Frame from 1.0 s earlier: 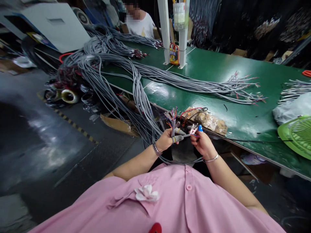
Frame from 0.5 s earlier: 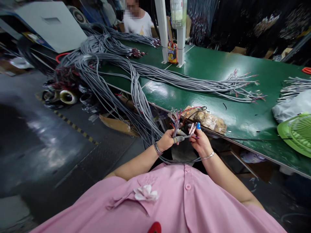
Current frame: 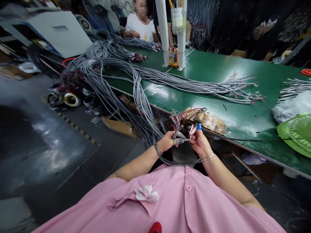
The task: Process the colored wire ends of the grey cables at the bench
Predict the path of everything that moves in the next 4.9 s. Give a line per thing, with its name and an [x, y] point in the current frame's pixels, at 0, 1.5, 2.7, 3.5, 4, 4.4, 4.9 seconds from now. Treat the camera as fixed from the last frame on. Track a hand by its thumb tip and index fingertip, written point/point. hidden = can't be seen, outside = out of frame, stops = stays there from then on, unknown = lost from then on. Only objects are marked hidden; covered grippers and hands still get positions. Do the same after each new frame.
bunch of grey cables with colored ends: [176, 131] [171, 128] [167, 139] [169, 141] [160, 133] [161, 135] [153, 132]
single grey cable with colored wires: [187, 140] [185, 137] [179, 149] [179, 148] [173, 141] [173, 145] [165, 137]
left hand: [185, 142]/[185, 140] [181, 138]/[182, 135] [175, 151]/[177, 150] [175, 152]/[176, 149] [167, 144]/[170, 146] [169, 146]/[170, 149] [160, 140]/[164, 141]
right hand: [198, 124]/[194, 130] [198, 128]/[195, 133] [199, 136]/[191, 140] [185, 149]/[185, 149] [180, 151]/[179, 139] [176, 147]/[176, 147] [182, 146]/[184, 151]

